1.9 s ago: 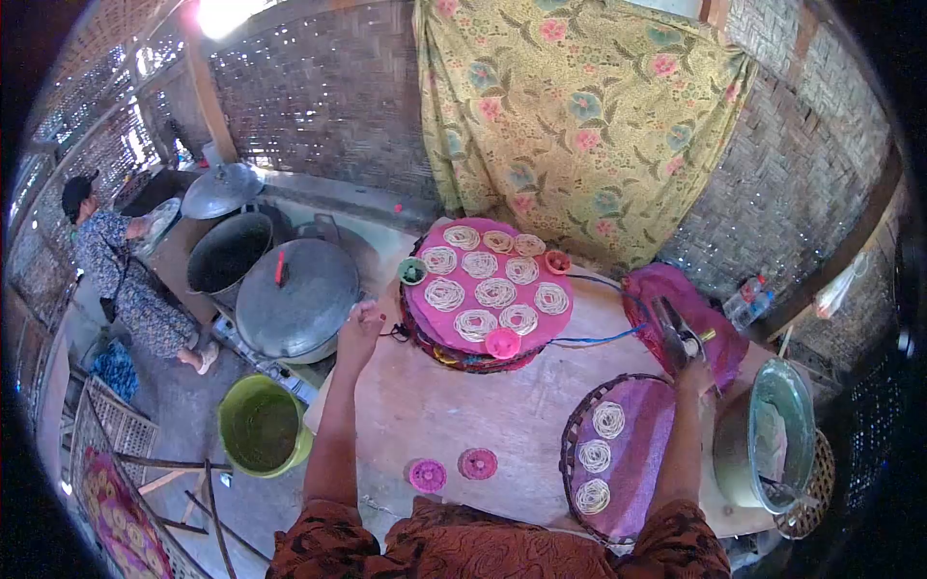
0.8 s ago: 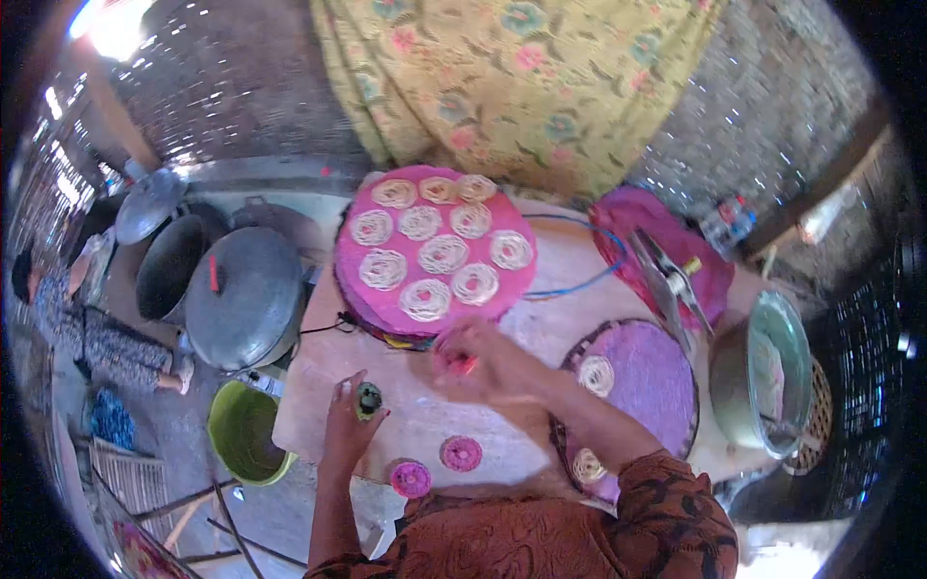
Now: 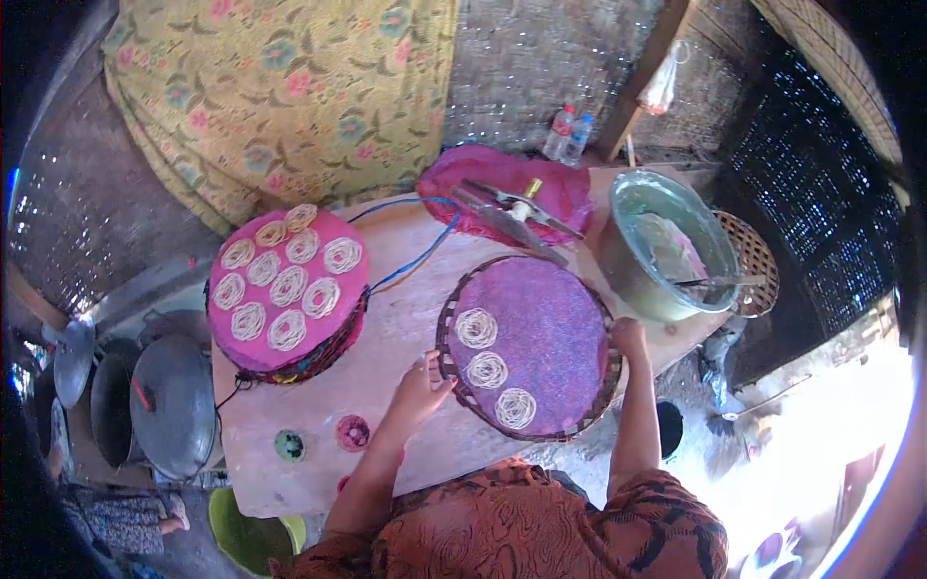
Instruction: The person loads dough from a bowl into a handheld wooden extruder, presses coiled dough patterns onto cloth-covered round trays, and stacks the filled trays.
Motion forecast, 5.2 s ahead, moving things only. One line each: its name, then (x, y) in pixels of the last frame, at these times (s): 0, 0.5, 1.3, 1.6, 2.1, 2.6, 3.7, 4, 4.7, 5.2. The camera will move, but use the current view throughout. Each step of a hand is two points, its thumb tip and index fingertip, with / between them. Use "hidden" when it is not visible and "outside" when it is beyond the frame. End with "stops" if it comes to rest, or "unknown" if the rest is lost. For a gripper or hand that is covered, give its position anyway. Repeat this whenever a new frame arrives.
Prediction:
round purple mesh cloth: (527, 345) (509, 354) (455, 363) (469, 361) (580, 336) (590, 313) stops
dark woven bamboo tray: (527, 349) (507, 358) (443, 375) (440, 376) stops
round pink cloth with dough coils: (285, 289) (285, 289) (285, 289) (285, 289) (285, 289) (285, 289) (281, 284) (285, 283) (277, 268) (395, 276)
left hand: (458, 381)/(442, 354) (431, 367)/(428, 356) (351, 389)/(336, 362) (350, 397)/(340, 371) (351, 398)/(338, 371) (196, 345)/(193, 344) (206, 331)/(200, 332) (206, 332)/(201, 334) (192, 298)/(190, 298) (265, 305)/(262, 302)
right hand: (611, 330)/(617, 329) (586, 339)/(594, 345) (526, 342)/(540, 337) (541, 336)/(550, 326) (641, 322)/(638, 314) (424, 257)/(430, 255) (334, 233)/(339, 226) (333, 225)/(336, 222) (312, 189)/(317, 189) (489, 193)/(486, 194)

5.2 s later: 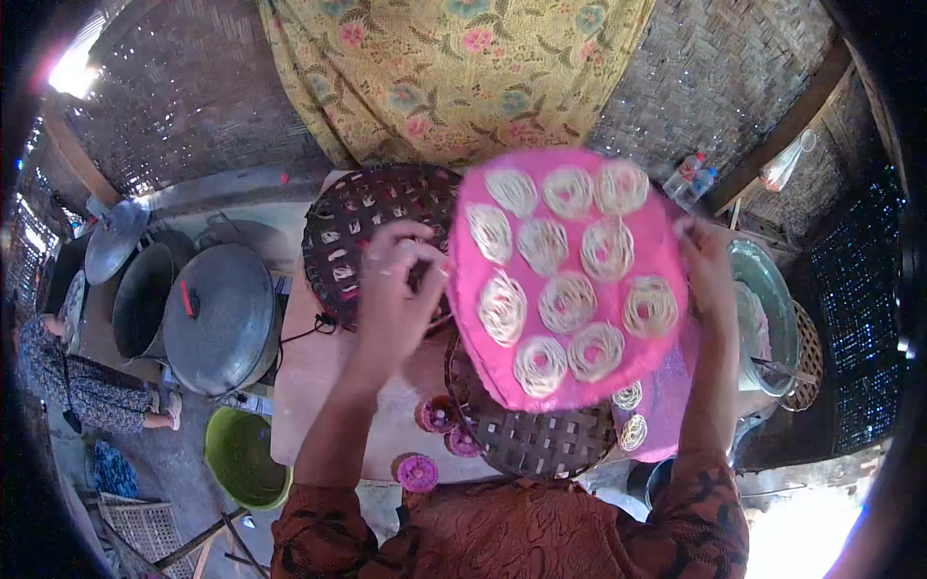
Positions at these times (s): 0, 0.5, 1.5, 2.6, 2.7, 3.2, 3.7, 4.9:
dark woven bamboo tray: (532, 413) (532, 413) (532, 413) (532, 413) (532, 413) (532, 413) (532, 413) (556, 385)
round pink cloth with dough coils: (566, 278) (563, 370) (552, 373) stops
dark woven bamboo tray: (384, 243) (384, 243) (398, 248) outside outside outside hidden hidden
left hand: (442, 268)/(438, 263) (481, 349)/(476, 344) (330, 294)/(312, 286) outside outside outside (453, 379)/(442, 370) (460, 357)/(473, 355)
right hand: (676, 234)/(671, 233) (654, 366)/(653, 370) (491, 272)/(494, 280) (621, 298)/(603, 276) (640, 298)/(615, 277) (708, 327)/(700, 322) (618, 484)/(604, 484) (646, 381)/(650, 378)

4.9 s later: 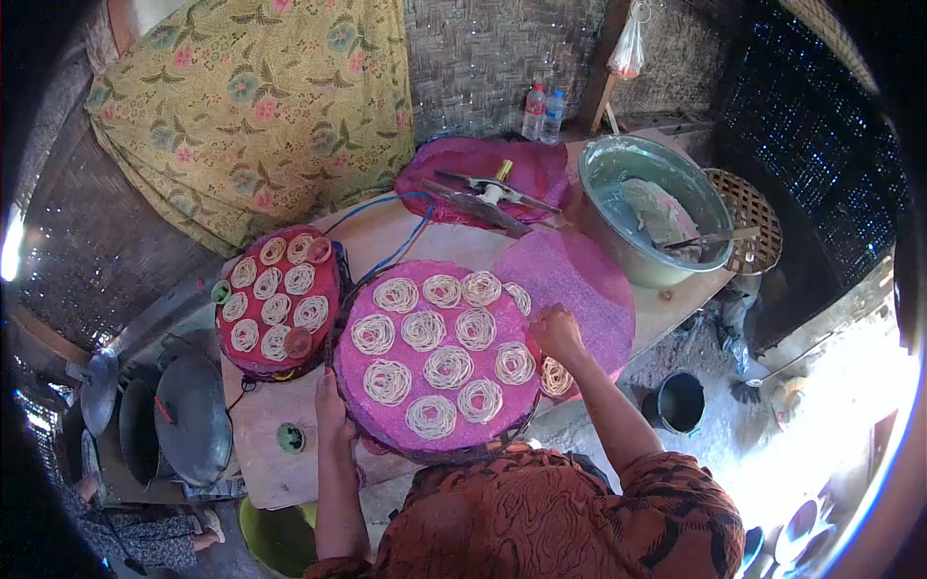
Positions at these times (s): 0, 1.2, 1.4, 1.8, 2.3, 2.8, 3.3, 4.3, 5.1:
dark woven bamboo tray: (435, 362) (389, 378) (389, 375) (398, 375) (380, 383) (355, 351) (343, 284) (275, 303) (270, 309)
round pink cloth with dough coils: (439, 355) (417, 361) (413, 363) (418, 362) (394, 374) (352, 341) (340, 279) (274, 299) (265, 306)
left hand: (327, 368)/(343, 363) (288, 399)/(300, 390) (291, 401)/(303, 395) (293, 402)/(306, 394) (277, 422)/(291, 404) (267, 417)/(283, 395) (236, 326)/(244, 321) (213, 343)/(216, 340) (258, 434)/(248, 426)
right hand: (534, 322)/(541, 316) (488, 316)/(484, 301) (371, 393)/(351, 388) (326, 401)/(326, 400) (298, 404)/(282, 394) (451, 236)/(423, 244) (446, 179)/(426, 196) (330, 224)/(322, 243) (322, 410)/(322, 413)

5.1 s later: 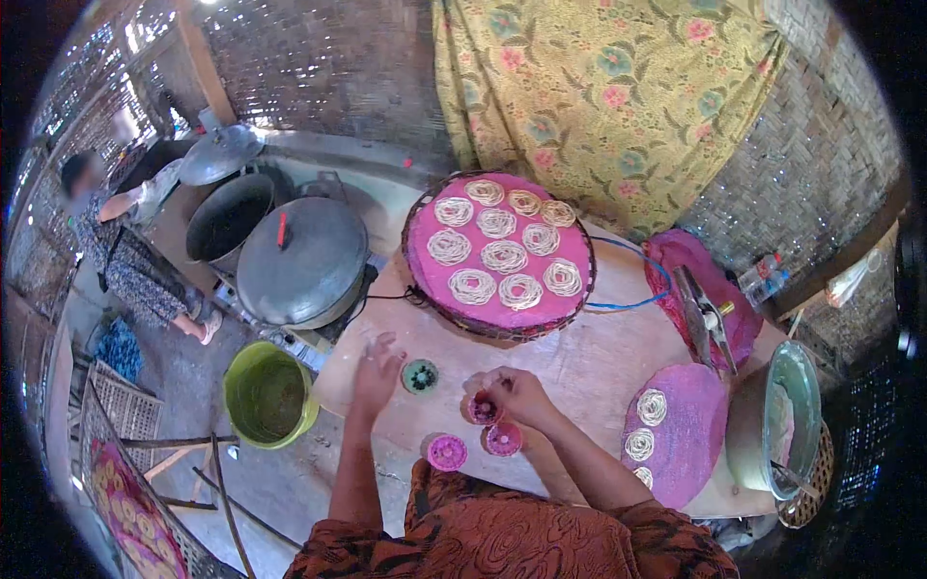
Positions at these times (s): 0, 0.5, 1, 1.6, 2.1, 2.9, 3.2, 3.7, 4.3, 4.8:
small green plastic cup: (420, 376) (420, 376) (420, 376) (420, 376) (420, 376) (419, 214) stops
small red plastic cup: (484, 407) (485, 407) (484, 406) (484, 406) (482, 408) (548, 293) (596, 225) (584, 232) stops
small pink plastic cup: (481, 410) (482, 410) (481, 409) (481, 409) (479, 410) (530, 318) stops
left hand: (401, 353)/(393, 336) (411, 327)/(397, 309) (403, 245)/(406, 237) (405, 249)/(407, 238) (414, 354)/(407, 328) (424, 228)/(409, 192) (424, 222)/(398, 187) (367, 293)/(348, 264) (457, 341)/(446, 303) (704, 427)/(701, 399)
right hand: (491, 387)/(485, 387) (493, 390)/(490, 381) (572, 324)/(566, 323) (576, 309)/(572, 313) (490, 399)/(488, 389) (552, 290)/(548, 285) (601, 226)/(603, 223) (643, 258)/(645, 256) (829, 483)/(833, 475) (789, 517)/(787, 515)

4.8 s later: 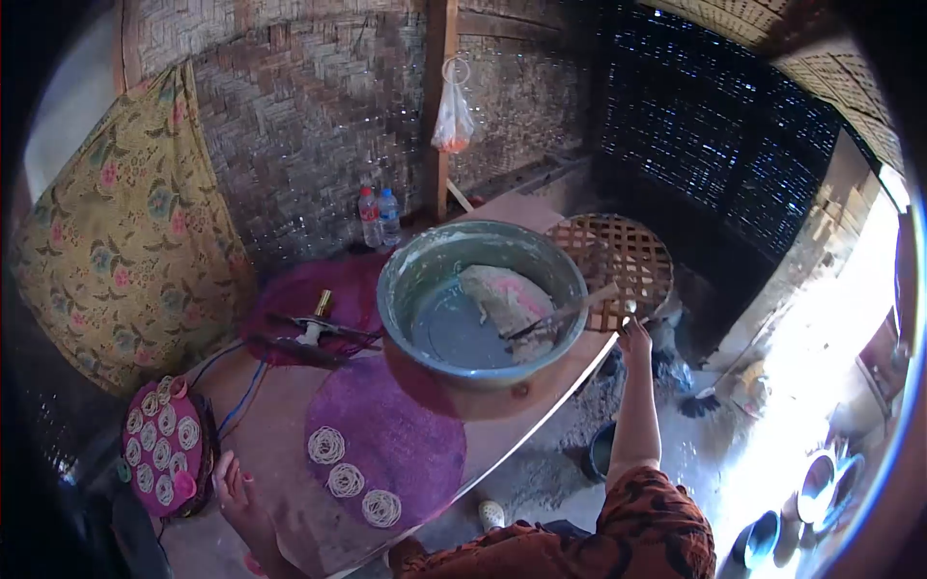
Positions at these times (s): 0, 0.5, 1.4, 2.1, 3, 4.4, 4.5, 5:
round purple mesh cloth: (385, 441) (385, 441) (385, 441) (385, 441) (381, 445) (278, 463) stops
light woven bamboo tray: (611, 271) (655, 159) (160, 447) (166, 443) stops
wooden dough extruder with brass nozzle: (313, 336) (313, 336) (313, 336) (313, 336) (313, 336) (316, 443) (333, 440) (309, 457)
left hand: (244, 477)/(228, 458) (224, 512)/(211, 499) unknown
right hand: (634, 317)/(629, 319) (703, 249)/(707, 242) (195, 450)/(191, 444) (199, 449)/(202, 447) (378, 432)/(385, 416) (330, 456)/(328, 492) (333, 446)/(340, 481) (297, 468)/(333, 495)

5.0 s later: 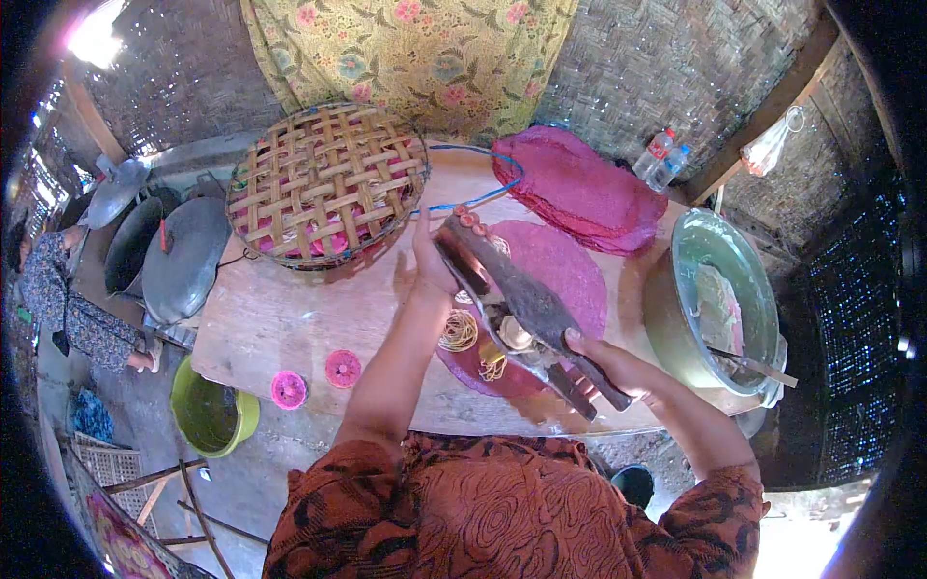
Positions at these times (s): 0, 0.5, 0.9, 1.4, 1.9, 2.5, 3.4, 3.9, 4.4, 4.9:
wooden dough extruder with brass nozzle: (524, 313) (522, 318) (523, 316) (569, 321) (585, 318) (559, 321) (539, 282) (533, 285) (526, 268) (538, 248)
left hand: (431, 203)/(459, 216) (417, 204)/(450, 220) (443, 214)/(464, 231) (498, 224)/(518, 240) (504, 208)/(528, 224) (489, 218)/(511, 235) (440, 186)/(456, 201) (437, 193)/(452, 207) (437, 160)/(456, 177) (451, 157)/(460, 172)
right hand: (574, 331)/(559, 375) (575, 340)/(562, 381) (566, 342)/(554, 373) (622, 334)/(603, 376) (639, 335)/(626, 376) (607, 341)/(598, 376) (589, 286)/(584, 336) (583, 292)/(584, 336) (575, 269)/(561, 314) (583, 239)/(589, 289)

